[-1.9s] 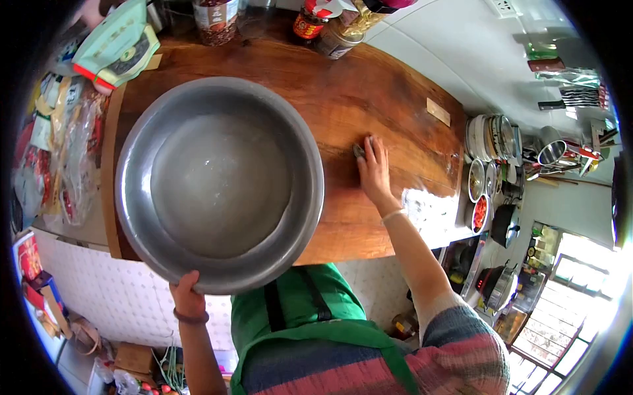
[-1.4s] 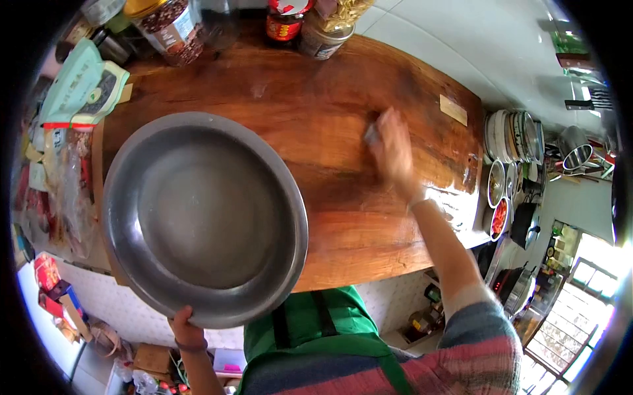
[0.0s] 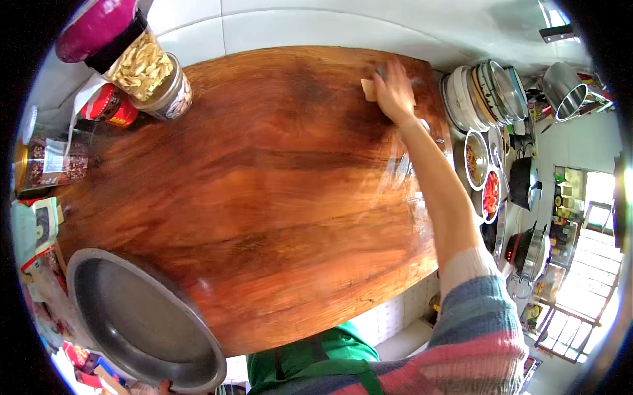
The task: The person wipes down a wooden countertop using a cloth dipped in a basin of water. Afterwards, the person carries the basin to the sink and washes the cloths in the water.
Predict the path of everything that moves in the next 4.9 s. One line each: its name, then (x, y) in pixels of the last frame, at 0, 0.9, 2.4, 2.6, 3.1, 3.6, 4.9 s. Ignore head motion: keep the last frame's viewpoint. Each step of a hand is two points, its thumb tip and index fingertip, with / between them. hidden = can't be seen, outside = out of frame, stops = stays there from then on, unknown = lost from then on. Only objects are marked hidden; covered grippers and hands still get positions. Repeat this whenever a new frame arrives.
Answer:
large steel basin: (145, 321) (147, 339) (155, 374) (156, 376) (154, 377) (152, 373) (146, 354)
small steel wool scrubber: (382, 72) (105, 191) (139, 354) (140, 288) (120, 264) (114, 246) (243, 231)
left hand: (166, 378)/(165, 369) outside/(163, 393) outside outside outside outside outside
right hand: (374, 78)/(386, 64) (106, 208)/(103, 167) (152, 363)/(125, 346) (146, 293)/(122, 275) (127, 278)/(109, 248) (120, 263)/(106, 229) (236, 247)/(247, 210)

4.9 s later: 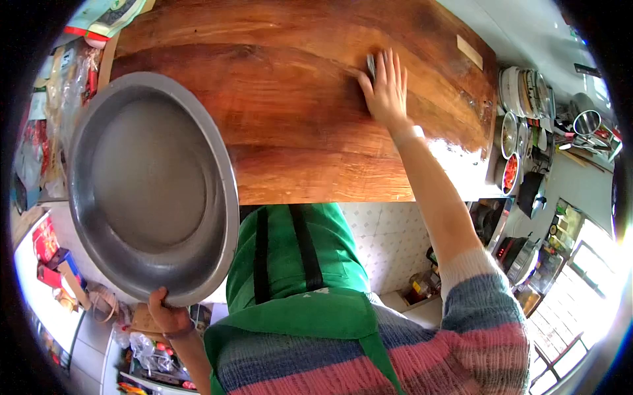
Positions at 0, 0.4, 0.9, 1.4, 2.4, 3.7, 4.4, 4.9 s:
large steel basin: (153, 189) (162, 186) (189, 174) (207, 163) (197, 140) (127, 224) (139, 211) (151, 190)
small steel wool scrubber: (373, 65) (378, 99) (154, 163) (190, 152) (182, 95) hidden hidden hidden
left hand: (161, 289)/(160, 279) (162, 288)/(161, 278) (170, 276)/(170, 265) (185, 260)/(178, 238) (179, 244)/(173, 218) (149, 311)/(143, 295) (153, 304)/(146, 287) (171, 293)/(167, 273)
right hand: (359, 75)/(384, 52) (380, 106)/(386, 84) (173, 172)/(157, 156) (191, 148)/(177, 144) (157, 80)/(178, 76) (230, 132)/(219, 98) (202, 62)/(203, 32) (261, 82)/(263, 44)

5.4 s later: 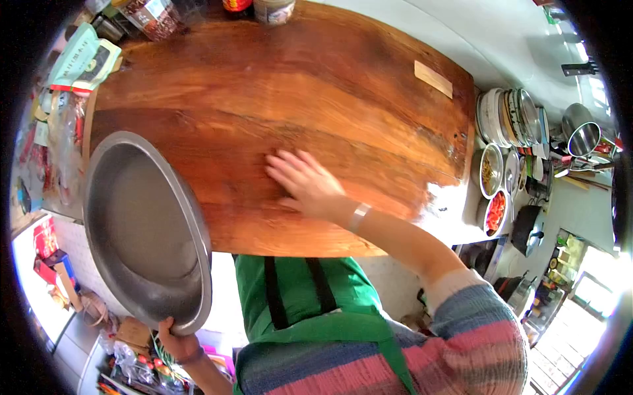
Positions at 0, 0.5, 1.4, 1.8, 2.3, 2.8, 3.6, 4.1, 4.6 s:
large steel basin: (147, 233) (196, 245) (197, 263) (198, 288) (198, 310) (198, 304) (215, 301) (223, 326) (303, 282)
left hand: (167, 321)/(164, 305) (217, 337)/(209, 317) (207, 343)/(202, 332) (207, 357)/(205, 344) (221, 367)/(212, 355) (224, 360)/(218, 350) (244, 356)/(235, 347) (243, 368)/(229, 356) (258, 326)/(256, 321)
right hand: (280, 194)/(273, 161) (389, 183)/(389, 155) (442, 216)/(456, 203) (284, 251)/(292, 216) (204, 230)/(196, 197) (184, 197)/(177, 161) (143, 144)/(137, 118) (210, 303)/(196, 301) (305, 302)/(302, 293)

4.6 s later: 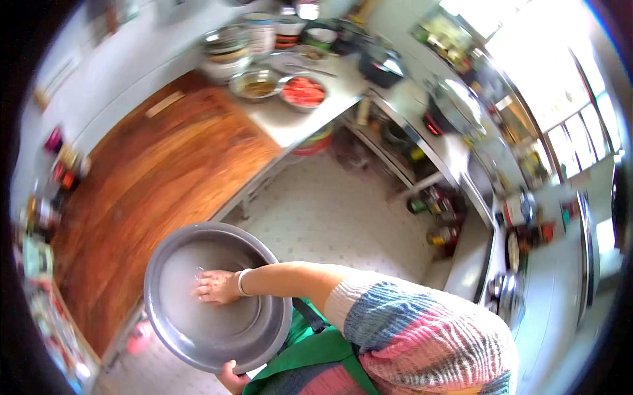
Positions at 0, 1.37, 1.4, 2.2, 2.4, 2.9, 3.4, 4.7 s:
large steel basin: (218, 297) (489, 185) (490, 184) (484, 179) (482, 179) (481, 179) (486, 178) hidden
green and gray cloth: hidden (500, 218) (500, 218) (500, 218) (500, 218) (500, 218) (504, 206) (434, 162)
left hand: (231, 362)/(228, 359) (476, 183)/(473, 182) (476, 182)/(474, 180) (473, 174)/(469, 172) (470, 173)/(467, 171) (470, 171)/(465, 168) (481, 178)/(478, 180) (432, 160)/(427, 157)
right hand: (214, 306)/(201, 299) (498, 194)/(503, 190) (499, 194)/(504, 191) (493, 191)/(493, 192) (490, 192)/(490, 193) (490, 194)/(489, 195) (506, 203)/(504, 205) (445, 149)/(432, 145)

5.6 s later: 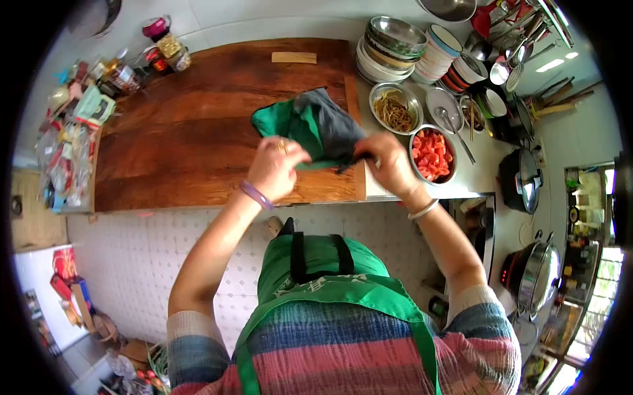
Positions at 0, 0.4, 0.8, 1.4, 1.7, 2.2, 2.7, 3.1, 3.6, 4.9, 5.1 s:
green and gray cloth: (309, 128) (308, 141) (312, 127) (327, 56) (326, 55) (336, 53) (342, 52) (340, 45) (307, 41) (303, 35) (222, 46)
left hand: (288, 165)/(304, 157) (215, 150)/(217, 132) (207, 144)/(205, 125) (208, 140)/(204, 126) (205, 141)/(203, 126) stops
right hand: (368, 160)/(361, 151) (287, 154)/(305, 129) (297, 124)/(317, 110) (316, 44)/(341, 40) (319, 45)/(336, 40) (349, 38)/(350, 41) (359, 38)/(374, 38) (352, 33)/(369, 31) (316, 29)/(325, 16) (290, 33)/(300, 24) (223, 46)/(218, 42)

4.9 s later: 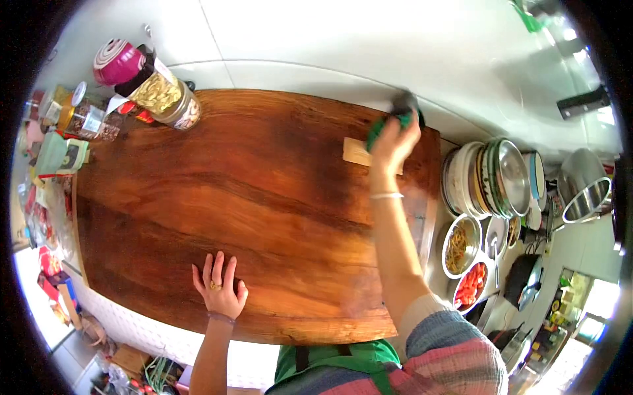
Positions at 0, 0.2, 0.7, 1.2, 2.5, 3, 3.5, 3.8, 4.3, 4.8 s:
green and gray cloth: (398, 118) (255, 88) (253, 83) (402, 143) (357, 159) (358, 164) (384, 234) (383, 224) (264, 110) (316, 111)
left hand: (237, 281)/(232, 260) (235, 280)/(231, 259) (235, 281)/(231, 260) (236, 282)/(232, 260) (235, 279)/(233, 258) (237, 280)/(234, 258) (237, 281)/(232, 261) (182, 279)/(171, 259) (167, 264)/(156, 240) (166, 263)/(157, 241)
right hand: (386, 120)/(405, 108) (260, 100)/(252, 89) (261, 79)/(251, 70) (459, 138)/(446, 130) (372, 133)/(379, 122) (377, 169)/(388, 150) (403, 280)/(425, 273) (372, 234)/(409, 230) (224, 123)/(244, 96) (289, 131)/(300, 112)

